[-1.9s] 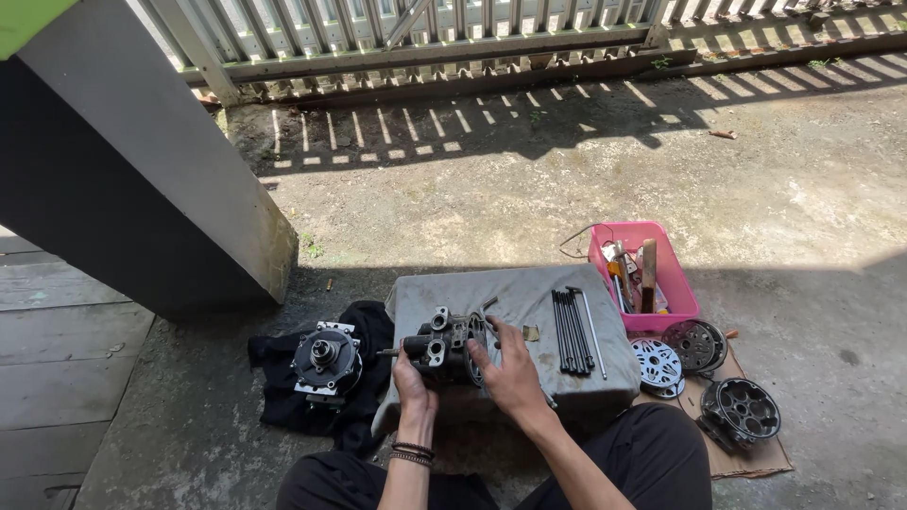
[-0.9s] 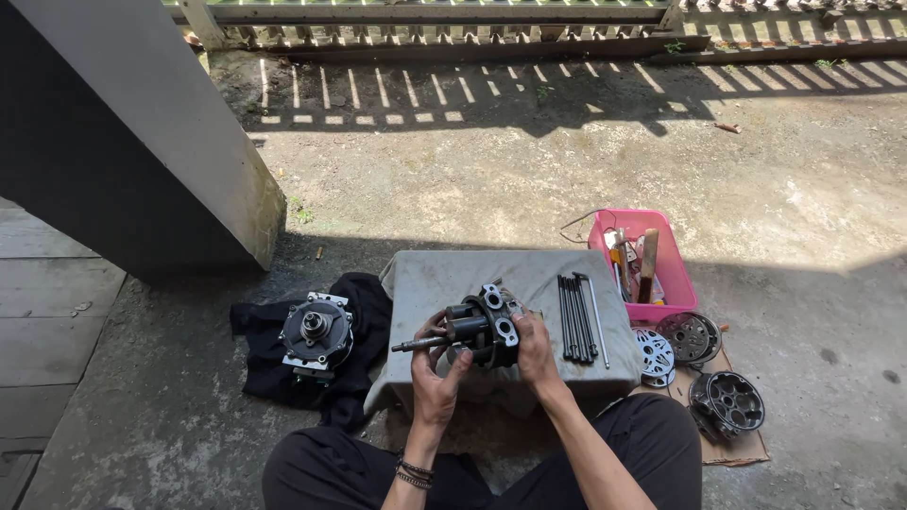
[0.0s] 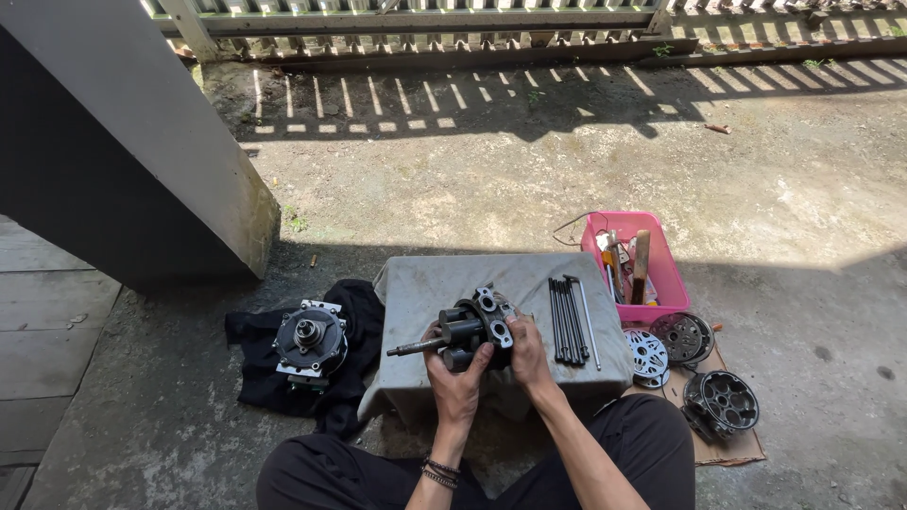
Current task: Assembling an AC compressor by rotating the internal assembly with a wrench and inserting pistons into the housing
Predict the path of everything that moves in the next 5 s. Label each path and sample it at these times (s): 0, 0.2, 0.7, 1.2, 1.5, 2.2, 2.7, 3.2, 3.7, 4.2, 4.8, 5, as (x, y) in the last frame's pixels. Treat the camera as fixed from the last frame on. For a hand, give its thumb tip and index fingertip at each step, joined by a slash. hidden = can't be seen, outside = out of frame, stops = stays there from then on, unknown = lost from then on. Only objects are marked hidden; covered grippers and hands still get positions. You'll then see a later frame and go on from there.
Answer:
compressor piston and shaft assembly: (469, 333) (472, 331) (475, 329) (485, 343) (492, 346) (494, 342) (486, 339) (482, 341) (481, 343) (481, 347) stops
left hand: (492, 348)/(452, 319) (496, 352)/(451, 318) (491, 371)/(444, 313) (478, 376)/(461, 325) (486, 380)/(470, 335) (462, 357)/(449, 319) (443, 338)/(462, 323) (446, 339)/(460, 329) (446, 334)/(462, 335) (449, 339)/(458, 330) stops
right hand: (515, 317)/(500, 324) (519, 315)/(500, 317) (518, 313)/(494, 298) (530, 324)/(509, 306) (543, 319)/(516, 312) (525, 324)/(514, 311) (517, 318)/(498, 316) (514, 321)/(494, 316) (515, 324)/(501, 322) (519, 339)/(515, 334) (535, 327)/(548, 314) (537, 325)/(544, 319)

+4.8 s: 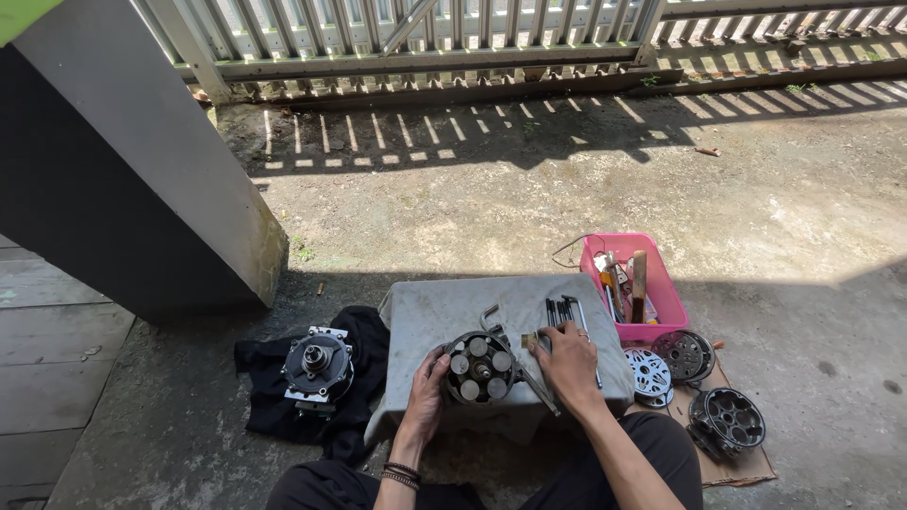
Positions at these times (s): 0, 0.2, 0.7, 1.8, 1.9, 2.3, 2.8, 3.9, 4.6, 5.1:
small brown sandpaper scrap: (529, 340) (529, 340) (515, 340) (504, 341) (503, 340) (499, 340) (483, 336) (496, 336) (511, 345) (526, 359)
left hand: (446, 359)/(448, 347) (449, 361)/(451, 346) (447, 360)/(450, 345) (455, 365)/(457, 346) (454, 365)/(458, 347) (458, 365)/(461, 347) (460, 365)/(464, 347) (461, 366)/(467, 347) (460, 367)/(456, 348) (460, 366)/(457, 348)
right hand: (531, 345)/(543, 332) (533, 343)/(540, 337) (512, 342)/(511, 332) (513, 347)/(510, 341) (508, 344)/(507, 336) (504, 343)/(500, 337) (487, 339)/(484, 330) (501, 337)/(499, 331) (517, 349)/(514, 341) (532, 364)/(534, 358)

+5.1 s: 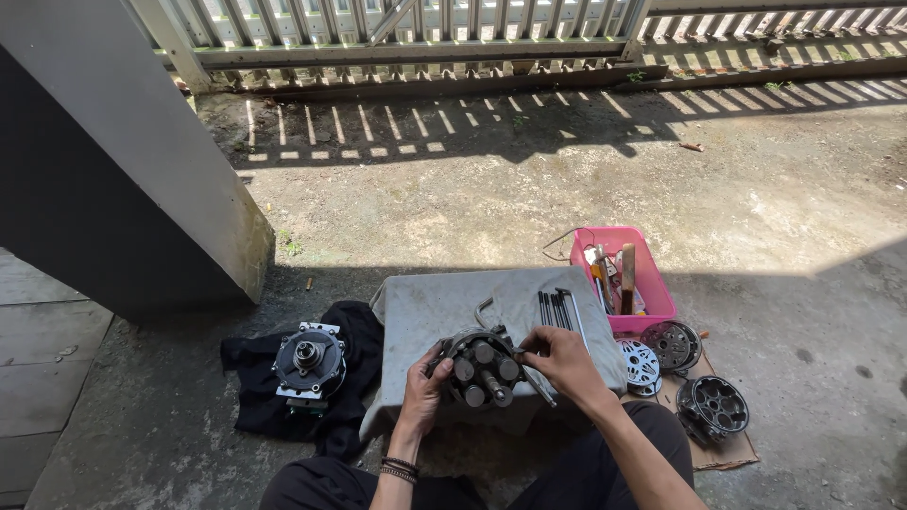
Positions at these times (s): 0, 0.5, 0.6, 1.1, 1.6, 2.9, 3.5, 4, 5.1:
small brown sandpaper scrap: (517, 353) (518, 351) (517, 357) (528, 343) (554, 343) (515, 350) (510, 368) (514, 365) (535, 339)
left hand: (451, 362)/(448, 343) (447, 357)/(443, 343) (447, 358)/(445, 343) (446, 356)/(444, 344) (443, 355)/(444, 342) (444, 354)/(441, 343) stops
right hand: (524, 358)/(525, 351) (523, 353)/(521, 348) (525, 363)/(522, 355) (528, 346)/(529, 342) (560, 349)/(545, 336) (514, 355)/(514, 345) (504, 371)/(508, 373) (507, 371)/(513, 376) (515, 380)/(519, 349)

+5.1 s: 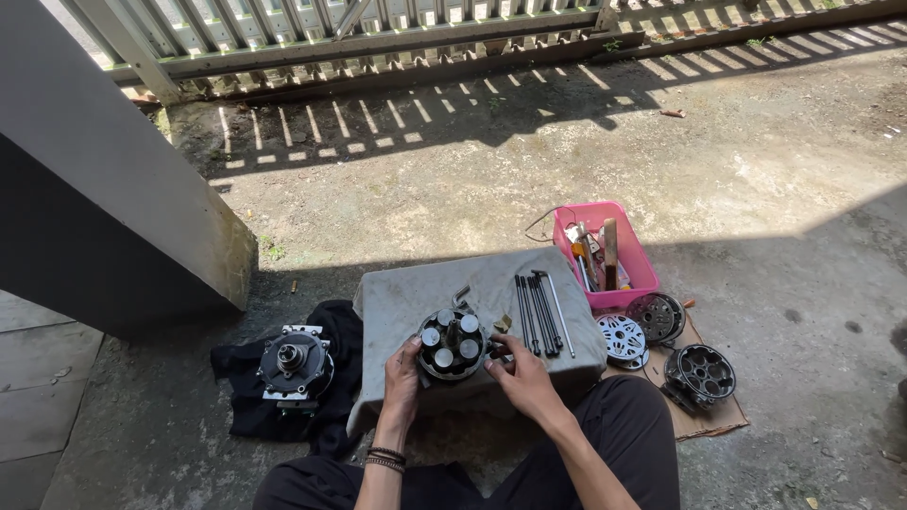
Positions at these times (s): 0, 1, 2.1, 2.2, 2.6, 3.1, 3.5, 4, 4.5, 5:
left hand: (417, 340)/(432, 337) (419, 347)/(422, 335) (419, 345)/(430, 335) (419, 344)/(420, 340) (418, 343)/(423, 350) (434, 339)/(444, 318) stops
right hand: (490, 366)/(494, 336) (455, 372)/(460, 329) (455, 366)/(462, 311) (455, 365)/(464, 308) (449, 363)/(470, 316) (462, 344)/(483, 305) stops

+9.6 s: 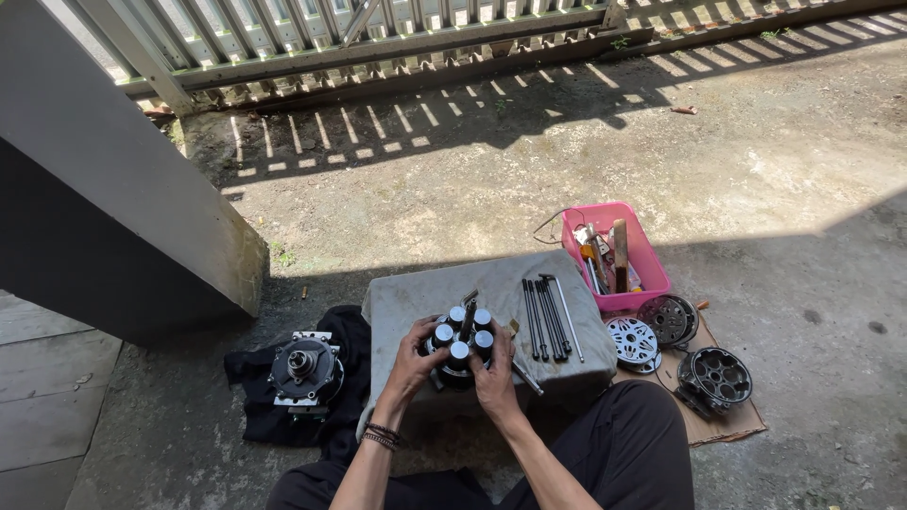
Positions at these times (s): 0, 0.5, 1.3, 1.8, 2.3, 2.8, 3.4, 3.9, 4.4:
left hand: (451, 352)/(448, 329) (451, 351)/(450, 329) (450, 351)/(450, 331) (450, 350)/(450, 332) (450, 352)/(450, 332) (450, 355)/(450, 332) (453, 353)/(449, 333) (437, 369)/(440, 333) (428, 358)/(437, 341)
right hand: (463, 348)/(483, 315) (465, 350)/(483, 316) (463, 350)/(484, 316) (464, 351)/(485, 317) (463, 350)/(484, 316) (461, 352)/(482, 317) (462, 350)/(482, 316) (453, 367)/(470, 323) (452, 368)/(470, 325)

